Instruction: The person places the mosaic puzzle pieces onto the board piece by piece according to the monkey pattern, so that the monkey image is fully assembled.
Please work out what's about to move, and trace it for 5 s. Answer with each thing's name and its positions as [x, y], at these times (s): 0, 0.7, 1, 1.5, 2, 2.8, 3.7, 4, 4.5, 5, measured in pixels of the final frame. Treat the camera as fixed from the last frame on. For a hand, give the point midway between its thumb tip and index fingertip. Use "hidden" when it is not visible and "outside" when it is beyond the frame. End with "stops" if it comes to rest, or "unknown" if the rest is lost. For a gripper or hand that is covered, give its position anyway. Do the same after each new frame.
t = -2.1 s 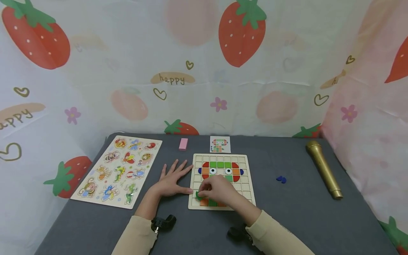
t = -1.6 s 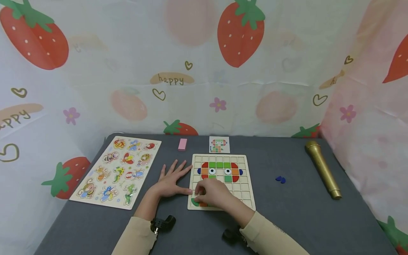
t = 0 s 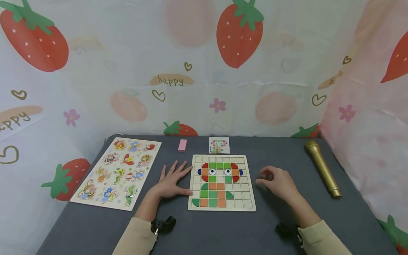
blue semicircle puzzle piece: hidden hidden [279, 178] [278, 177] [268, 172] [243, 175] [213, 189] [202, 191] [195, 194] [193, 195]
right hand: [252, 174] [269, 174] [271, 176] [269, 176] [261, 170] [239, 171] [210, 182] [200, 184] [192, 188] [193, 186]

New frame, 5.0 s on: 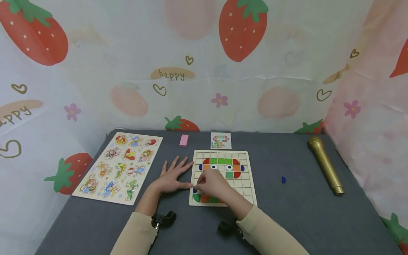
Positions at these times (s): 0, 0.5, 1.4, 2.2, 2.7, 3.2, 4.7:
blue semicircle puzzle piece: [284, 180] [284, 180] hidden hidden [284, 178] [270, 176] [214, 175]
right hand: [194, 182] [218, 177] [253, 172] [270, 175] [273, 175] [263, 173] [213, 170]

